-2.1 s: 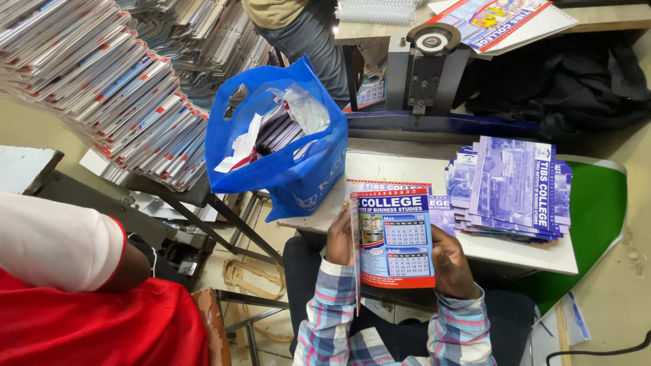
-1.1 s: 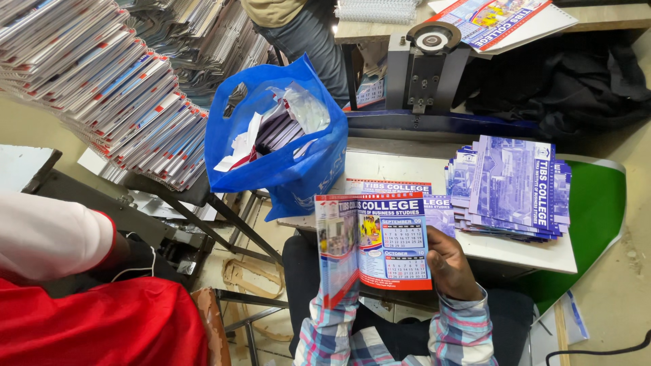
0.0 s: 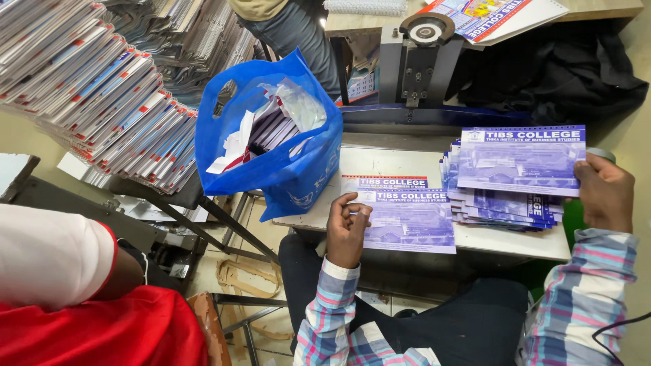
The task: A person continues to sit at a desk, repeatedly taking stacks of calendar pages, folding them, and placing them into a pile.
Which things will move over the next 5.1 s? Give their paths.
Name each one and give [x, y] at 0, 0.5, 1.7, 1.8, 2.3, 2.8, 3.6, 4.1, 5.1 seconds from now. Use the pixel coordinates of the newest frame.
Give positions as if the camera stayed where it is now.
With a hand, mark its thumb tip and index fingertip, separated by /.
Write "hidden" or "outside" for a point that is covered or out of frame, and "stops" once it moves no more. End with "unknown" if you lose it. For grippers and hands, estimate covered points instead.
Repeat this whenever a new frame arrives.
purple-covered calendar page set: [407, 221] [407, 221] [379, 202] [379, 202] [378, 200] [385, 199] [381, 196] [385, 196] [377, 197]
left hand: [367, 214]/[357, 201] [387, 204]/[383, 195] [401, 209]/[388, 184] [402, 209]/[388, 183] [393, 208]/[382, 182] [399, 207]/[385, 182] [395, 203]/[382, 180] [389, 205]/[380, 181] [396, 205]/[392, 203]
right hand: [578, 168]/[575, 157] [470, 235]/[462, 235] [417, 231]/[430, 222] [418, 231]/[429, 218] [407, 223]/[415, 211] [415, 229]/[422, 210] [394, 233]/[394, 209] [403, 229]/[415, 202] [392, 231]/[396, 209]

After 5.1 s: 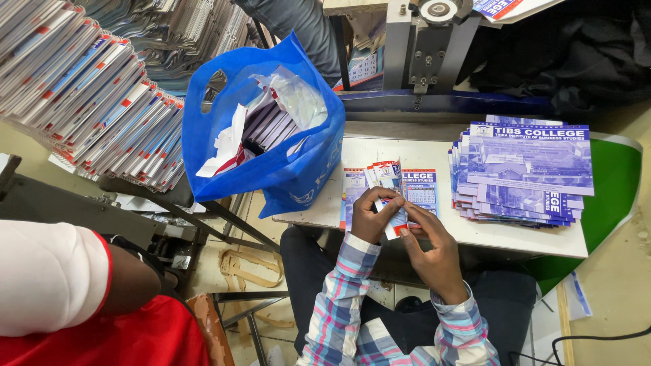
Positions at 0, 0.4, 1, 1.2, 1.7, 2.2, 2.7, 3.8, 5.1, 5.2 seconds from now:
purple-covered calendar page set: [386, 199] [389, 199] [394, 198] [395, 197] [396, 204] [406, 218] [403, 211] [538, 161] [526, 167] [526, 167]
left hand: [405, 206]/[400, 202] [400, 204]/[397, 204] [412, 229]/[408, 198] [397, 236]/[409, 212] [382, 227]/[398, 218] [363, 213]/[358, 194] [373, 220]/[378, 210] [396, 192]/[398, 187] [409, 198]/[400, 187] [409, 198]/[401, 185]
right hand: [402, 236]/[405, 212] [414, 232]/[427, 205] [398, 235]/[400, 235] [410, 236]/[406, 234] [434, 236]/[417, 228] [453, 229]/[444, 208] [446, 230]/[432, 215] [536, 195]/[523, 203] [419, 230]/[421, 205] [417, 230]/[420, 205]

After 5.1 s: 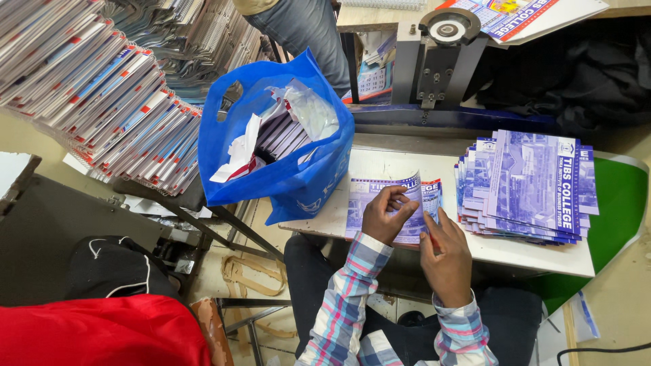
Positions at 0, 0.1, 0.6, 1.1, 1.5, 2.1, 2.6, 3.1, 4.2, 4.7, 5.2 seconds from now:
left hand: [416, 209]/[407, 198] [416, 210]/[408, 196] [412, 208]/[407, 201] [413, 209]/[409, 202] [413, 209]/[409, 203] [417, 210]/[409, 200] [415, 207]/[401, 191] [418, 214]/[403, 193] [406, 203]/[402, 190] [401, 206]/[399, 190] [395, 205]/[405, 199]
right hand: [425, 241]/[427, 217] [423, 242]/[426, 217] [429, 238]/[446, 219] [431, 241]/[446, 227] [432, 239]/[447, 224] [433, 237]/[443, 221] [425, 238]/[429, 220] [425, 243]/[422, 222] [402, 244]/[414, 217] [404, 243]/[420, 213] [405, 242]/[409, 217]

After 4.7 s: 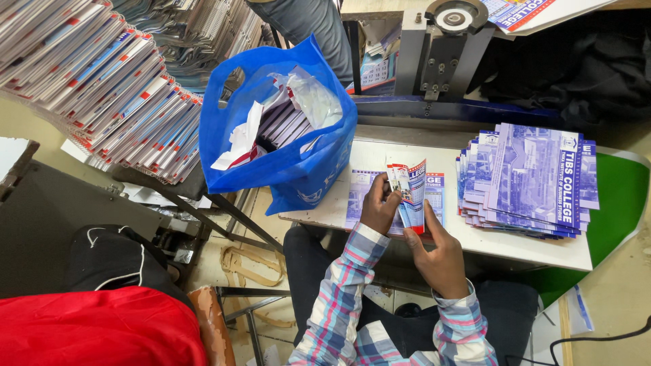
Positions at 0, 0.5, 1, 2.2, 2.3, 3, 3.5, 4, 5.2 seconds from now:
purple-covered calendar page set: [395, 199] [388, 200] [388, 199] [396, 200] [398, 199] [397, 180] [422, 211] [419, 220] [578, 186]
left hand: [403, 198]/[402, 182] [398, 196]/[408, 191] [408, 194]/[407, 197] [419, 212]/[414, 205] [411, 229]/[419, 211] [374, 212]/[398, 189] [415, 260]/[373, 196] [386, 224]/[385, 214] [388, 199]/[388, 196]
right hand: [406, 234]/[423, 205] [407, 234]/[412, 209] [407, 236]/[412, 211] [416, 237]/[415, 237] [417, 233]/[416, 230] [416, 228]/[413, 227] [467, 236]/[458, 217] [464, 235]/[461, 230] [635, 191]/[640, 178]

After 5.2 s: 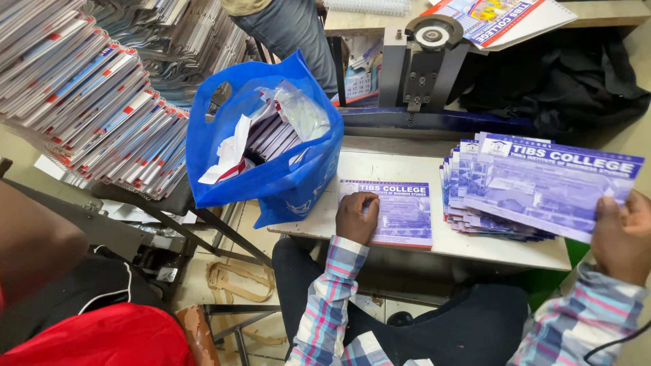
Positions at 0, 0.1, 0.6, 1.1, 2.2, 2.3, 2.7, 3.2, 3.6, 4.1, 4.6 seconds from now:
purple-covered calendar page set: [553, 186] [542, 179] [532, 185] stops
left hand: [377, 206]/[376, 203] [377, 205]/[378, 202] [378, 206]/[378, 203] [396, 214]/[388, 209] [388, 203]/[381, 198] [389, 203]/[382, 198] [396, 206]/[388, 196] [393, 204]/[390, 198] [394, 204]/[390, 200] [394, 205]/[391, 199] [405, 225]/[393, 198]
right hand: [605, 189]/[608, 176] [596, 179]/[589, 169] [479, 241]/[466, 244] [419, 240]/[437, 226] [420, 236]/[434, 214] [418, 237]/[432, 214] [400, 250]/[401, 212] [401, 245]/[409, 209] [411, 235]/[411, 214] [408, 236]/[406, 219] [408, 234]/[403, 220]

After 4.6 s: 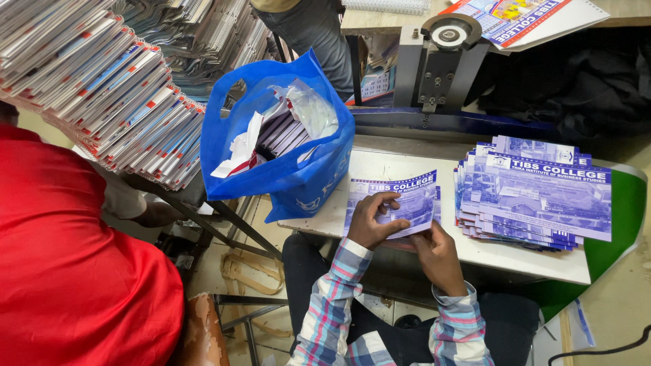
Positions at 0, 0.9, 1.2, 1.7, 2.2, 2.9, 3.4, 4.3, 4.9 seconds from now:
purple-covered calendar page set: [396, 206] [402, 219] [415, 219] [408, 218] [555, 196] [540, 189] stops
purple-covered calendar page set: [404, 215] [404, 215] [404, 215] [404, 215] [404, 215] [404, 215] [378, 199] [357, 208] [370, 192]
left hand: [410, 231]/[400, 202] [400, 243]/[411, 237] [366, 218]/[339, 189] [380, 225]/[385, 216] [397, 209]/[402, 205] [400, 210]/[405, 205] [413, 214]/[397, 203] [407, 212]/[398, 198] [410, 211]/[399, 197]
right hand: [412, 239]/[408, 226] [455, 230]/[438, 216] [467, 240]/[461, 220] [461, 247]/[457, 231] [542, 238]/[549, 223] [437, 240]/[443, 229] [399, 247]/[396, 230] [424, 238]/[436, 224] [420, 239]/[436, 213]

